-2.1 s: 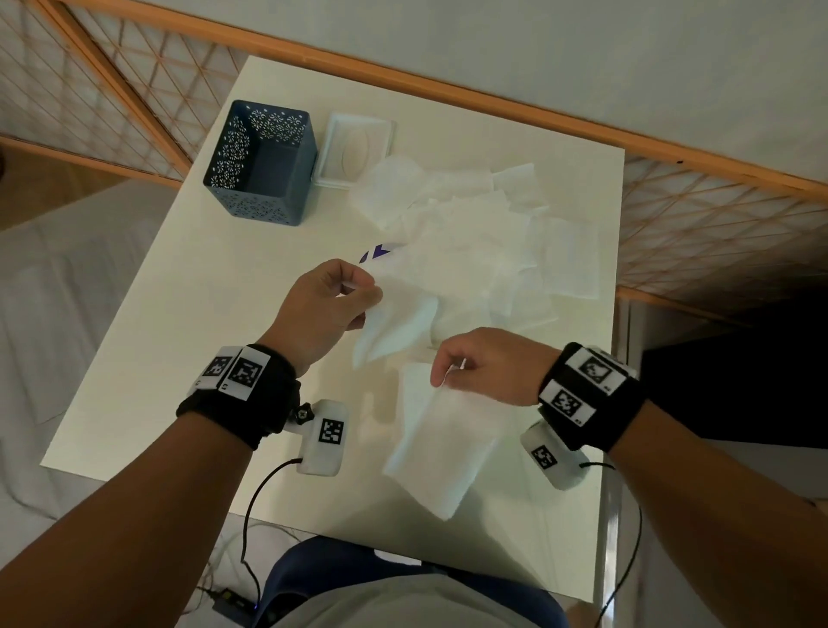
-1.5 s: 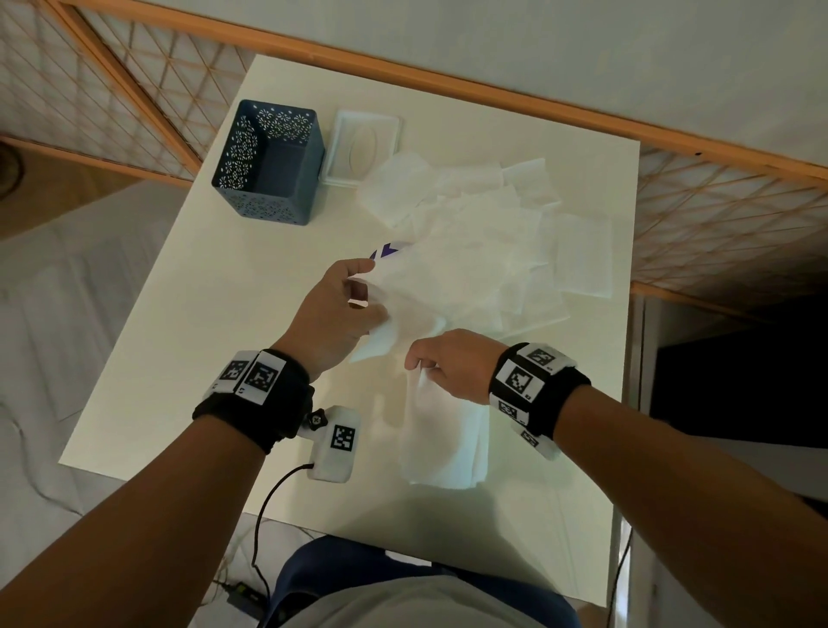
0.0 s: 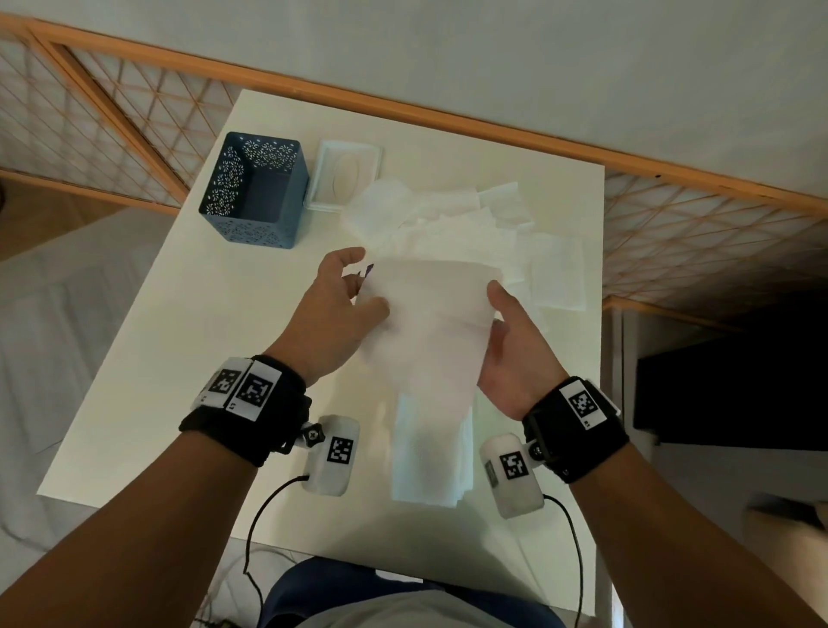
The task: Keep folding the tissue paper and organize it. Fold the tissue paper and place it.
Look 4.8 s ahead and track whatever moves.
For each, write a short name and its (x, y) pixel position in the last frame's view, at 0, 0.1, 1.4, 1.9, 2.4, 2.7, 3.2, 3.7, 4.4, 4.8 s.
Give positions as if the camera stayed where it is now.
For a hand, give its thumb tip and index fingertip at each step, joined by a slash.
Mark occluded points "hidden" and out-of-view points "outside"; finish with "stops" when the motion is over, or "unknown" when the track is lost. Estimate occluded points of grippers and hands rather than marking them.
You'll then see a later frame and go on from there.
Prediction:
white tissue sheet: (430, 330) (419, 323) (421, 327) (432, 335) (431, 370) (425, 423) (432, 433) (436, 431) (437, 421) (437, 421)
left hand: (384, 301)/(366, 254) (378, 306)/(351, 257) (377, 233)/(399, 278) (429, 321)/(425, 322) (415, 340)/(399, 340) (409, 390)/(390, 383) (413, 394)/(387, 394) (436, 395)/(420, 429) (375, 326)/(365, 357) (374, 319)/(370, 332)
right hand: (485, 287)/(447, 296) (465, 301)/(445, 302) (494, 329)/(473, 330) (452, 333)/(444, 309) (458, 369)/(460, 373) (448, 424)/(467, 441) (458, 425)/(478, 441) (446, 392)/(451, 409) (476, 315)/(479, 321) (461, 306)/(472, 307)

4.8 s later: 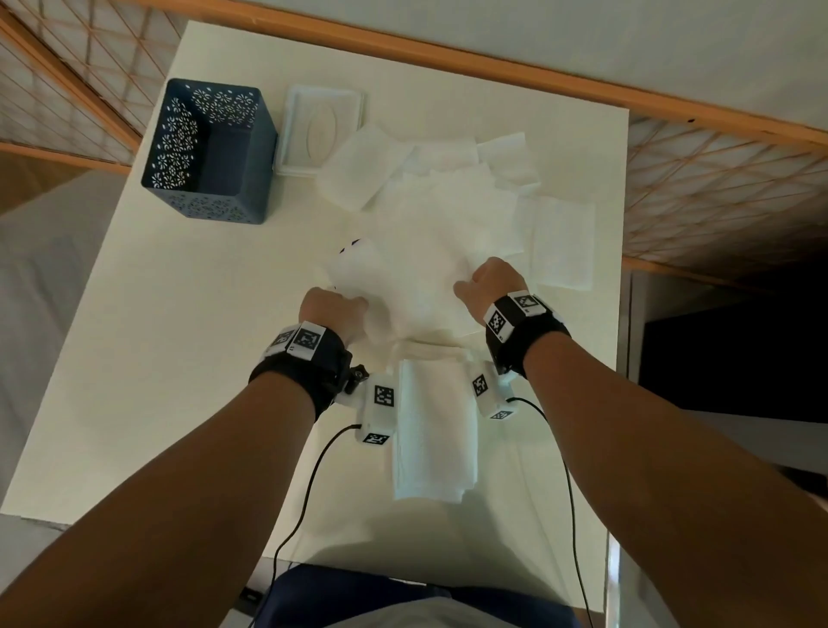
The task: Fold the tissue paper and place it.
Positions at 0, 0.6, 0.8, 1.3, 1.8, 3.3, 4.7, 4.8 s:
white tissue sheet: (408, 280) (402, 256) (414, 231) (451, 252) (451, 293) (463, 384) (433, 428) (433, 428)
left hand: (362, 306)/(358, 321) (393, 231)/(392, 239) (405, 215)/(408, 224) (377, 198)/(400, 222) (400, 272)/(402, 279) (373, 264)/(339, 243) (381, 258)/(361, 244) (380, 257)/(358, 245)
right hand: (461, 288)/(474, 289) (388, 311)/(421, 228) (427, 259)/(426, 232) (502, 242)/(487, 237) (493, 295)/(481, 264) (490, 352)/(479, 352) (425, 374)/(398, 363) (425, 370)/(406, 349)

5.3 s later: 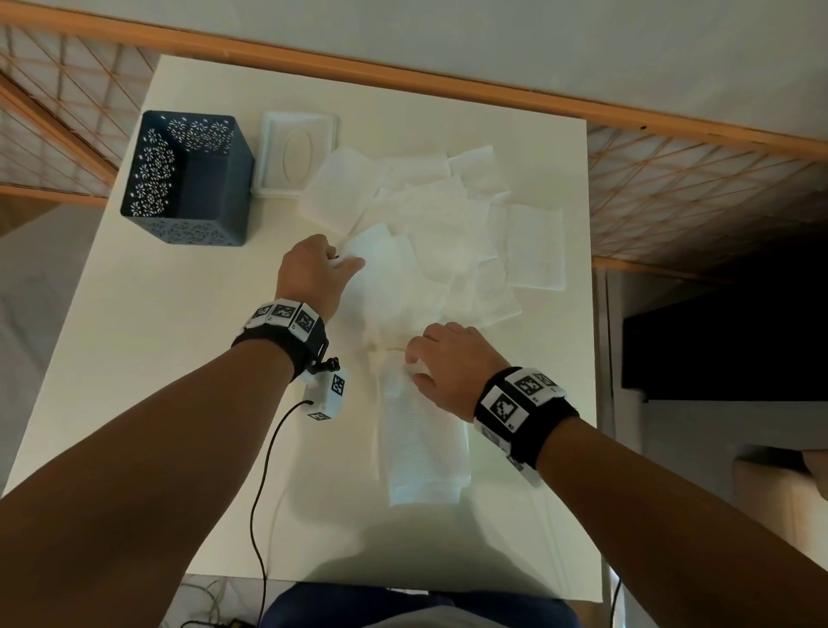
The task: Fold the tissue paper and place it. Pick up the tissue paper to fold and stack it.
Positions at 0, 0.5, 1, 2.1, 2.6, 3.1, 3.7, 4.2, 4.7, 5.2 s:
white tissue sheet: (378, 282) (377, 258) (402, 268) (472, 250) (445, 311) (432, 312) (418, 414) (424, 429) (425, 436) (425, 436)
left hand: (359, 255)/(334, 264) (367, 215)/(362, 224) (355, 203)/(365, 215) (450, 287)/(417, 184) (415, 275)/(415, 274) (421, 296)/(407, 277) (399, 364)/(389, 345) (405, 382)/(396, 367) (390, 349)/(384, 339) (394, 316)/(391, 315)
right hand: (412, 367)/(408, 351) (426, 265)/(419, 292) (454, 252)/(450, 263) (508, 207)/(505, 224) (478, 249)/(518, 172) (459, 297)/(458, 307) (449, 417)/(456, 429) (455, 434)/(470, 450) (474, 331)/(465, 288) (458, 295)/(461, 312)

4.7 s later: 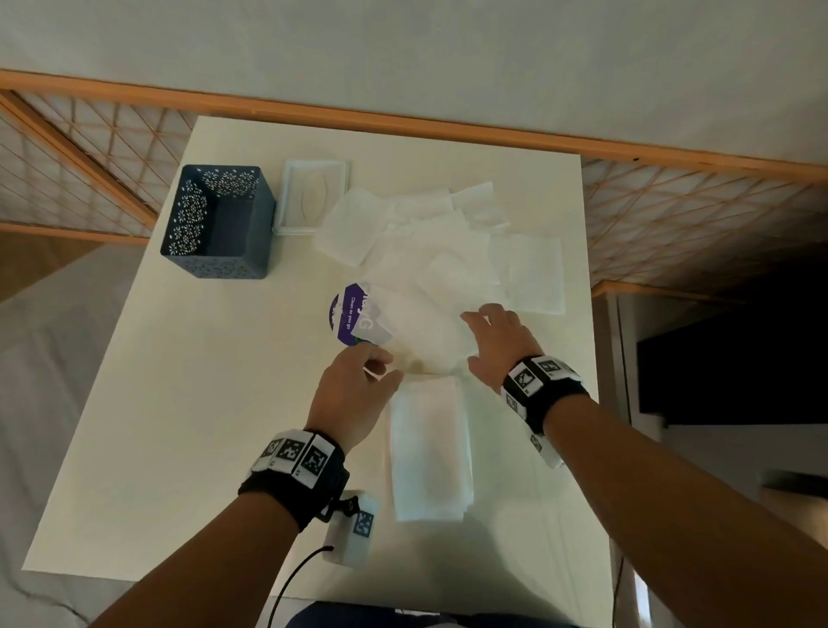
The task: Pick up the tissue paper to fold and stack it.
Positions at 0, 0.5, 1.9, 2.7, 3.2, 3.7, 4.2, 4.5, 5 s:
white tissue sheet: (424, 324) (420, 313) (449, 289) (445, 314) (444, 377) (428, 452) stops
left hand: (396, 371)/(390, 361) (400, 340)/(397, 339) (401, 283)/(407, 271) (421, 295)/(417, 278) (415, 362)/(405, 341) (404, 417)/(387, 403) (412, 407)/(376, 385) (378, 351)/(362, 360) (367, 318)/(355, 317)
right hand: (477, 354)/(468, 313) (460, 319)/(464, 335) (521, 275)/(519, 228) (472, 320)/(477, 295) (474, 387)/(475, 396) (452, 464)/(482, 475) (472, 371)/(494, 384) (433, 313)/(445, 298) (441, 306)/(444, 303)

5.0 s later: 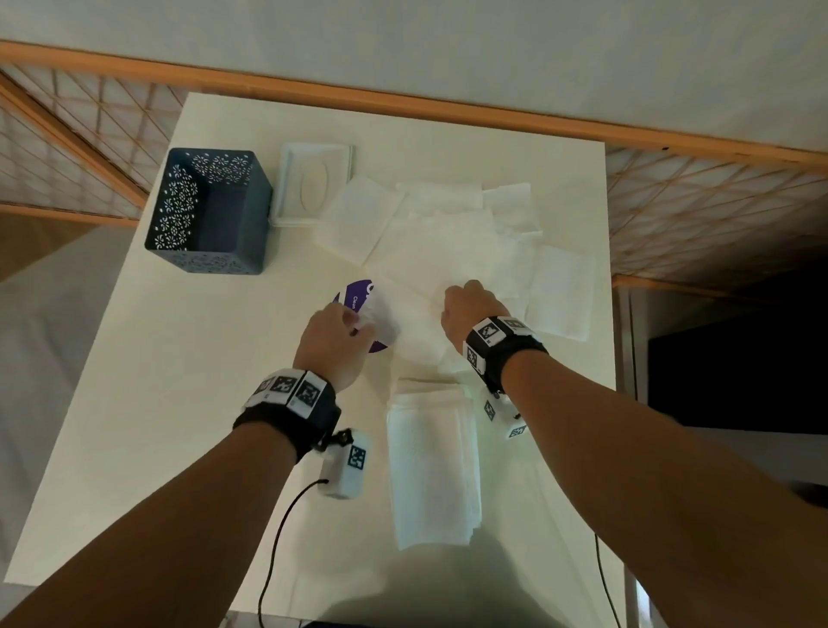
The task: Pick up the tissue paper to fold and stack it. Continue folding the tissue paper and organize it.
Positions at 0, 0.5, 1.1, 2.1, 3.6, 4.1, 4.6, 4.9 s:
white tissue sheet: (411, 321) (418, 317) (427, 310) (425, 274) (346, 334) (342, 341) (353, 337) (387, 374)
left hand: (371, 322)/(358, 320) (400, 309)/(387, 320) (428, 293)/(417, 296) (440, 293)/(370, 191) (323, 319)/(325, 327) (319, 327)/(320, 336) (329, 323)/(332, 321) (367, 346)/(363, 363)
right hand: (450, 308)/(453, 305) (460, 329)/(454, 334) (460, 336)/(458, 332) (455, 270)/(458, 228) (466, 292)/(498, 269) (472, 272)/(482, 264) (492, 252)/(496, 255) (502, 259)/(507, 260)

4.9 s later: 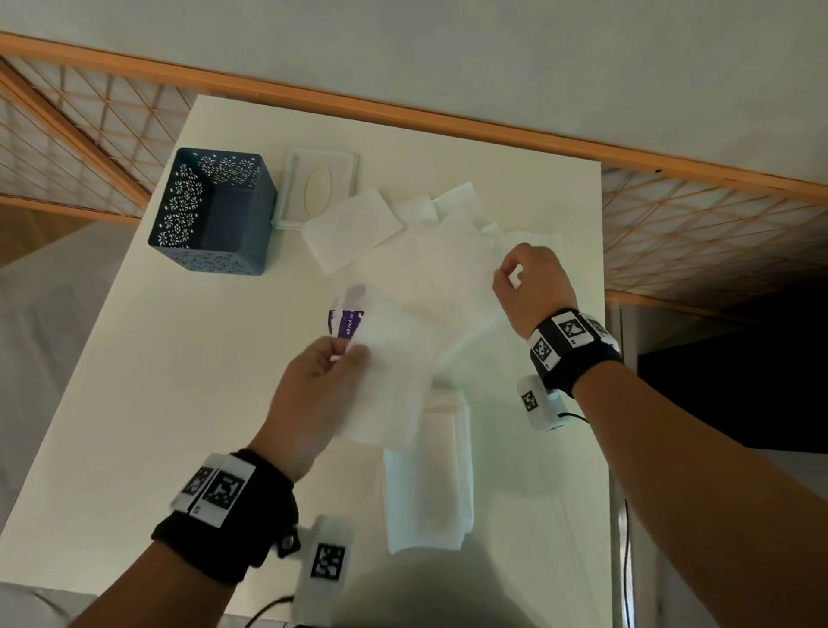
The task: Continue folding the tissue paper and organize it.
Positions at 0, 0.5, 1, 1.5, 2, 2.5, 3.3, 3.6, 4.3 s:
white tissue sheet: (388, 375) (425, 481) (428, 483) (436, 485) (436, 485) (436, 485) hidden hidden hidden
white tissue sheet: (446, 278) (444, 292) (441, 299) (454, 303) (478, 259) (436, 329) (415, 431) (423, 475) (420, 466)
left hand: (368, 348)/(363, 365) (404, 455)/(383, 475) (404, 450)/(386, 467) (390, 413)/(375, 417) (391, 271)/(434, 318) (434, 320)/(437, 314) (418, 405)/(416, 400) (416, 443)/(385, 463) (413, 439)/(387, 433)
right hand: (500, 269)/(505, 270) (502, 273)/(506, 276) (495, 282)/(501, 282) (500, 275)/(511, 276) (541, 259)/(565, 260) (482, 314)/(499, 314) (490, 308)/(489, 314) (464, 282)/(496, 279) (462, 290)/(470, 293)

